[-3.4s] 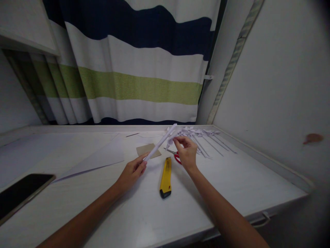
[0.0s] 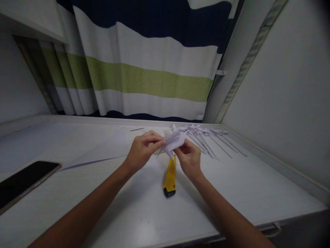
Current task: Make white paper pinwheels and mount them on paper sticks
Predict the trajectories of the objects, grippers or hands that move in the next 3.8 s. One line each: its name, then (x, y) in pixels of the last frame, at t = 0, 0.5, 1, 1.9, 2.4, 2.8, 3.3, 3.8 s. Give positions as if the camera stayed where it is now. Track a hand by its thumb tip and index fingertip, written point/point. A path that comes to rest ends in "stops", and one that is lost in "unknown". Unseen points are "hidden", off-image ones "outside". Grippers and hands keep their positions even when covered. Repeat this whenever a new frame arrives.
rolled white paper stick: (167, 141) (166, 141) (167, 142) (167, 143) (167, 144) (167, 144) (163, 149) (166, 147)
white paper pinwheel: (174, 142) (174, 142) (175, 144) (176, 144) (176, 145) (176, 145) (177, 147) (178, 148)
left hand: (166, 143)/(169, 144) (165, 143)/(165, 143) (166, 144)/(166, 146) (166, 146)/(166, 150) (166, 146)/(168, 147) (166, 146)/(167, 150) (164, 146)/(165, 151) (166, 146)/(165, 145)

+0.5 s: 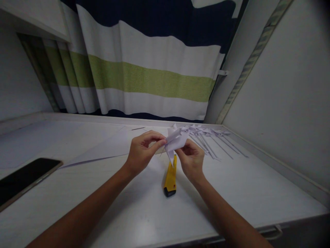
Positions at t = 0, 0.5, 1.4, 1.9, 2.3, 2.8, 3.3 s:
rolled white paper stick: (168, 141) (168, 141) (168, 142) (169, 143) (169, 143) (165, 148) (168, 146)
white paper pinwheel: (175, 142) (176, 143) (178, 143) (178, 144) (178, 144) (178, 147) (180, 147)
left hand: (167, 142)/(166, 142) (167, 144)/(168, 145) (168, 145)/(168, 150) (168, 145)/(169, 146) (168, 145)/(168, 149) (165, 146)/(166, 150) (168, 145)/(167, 144)

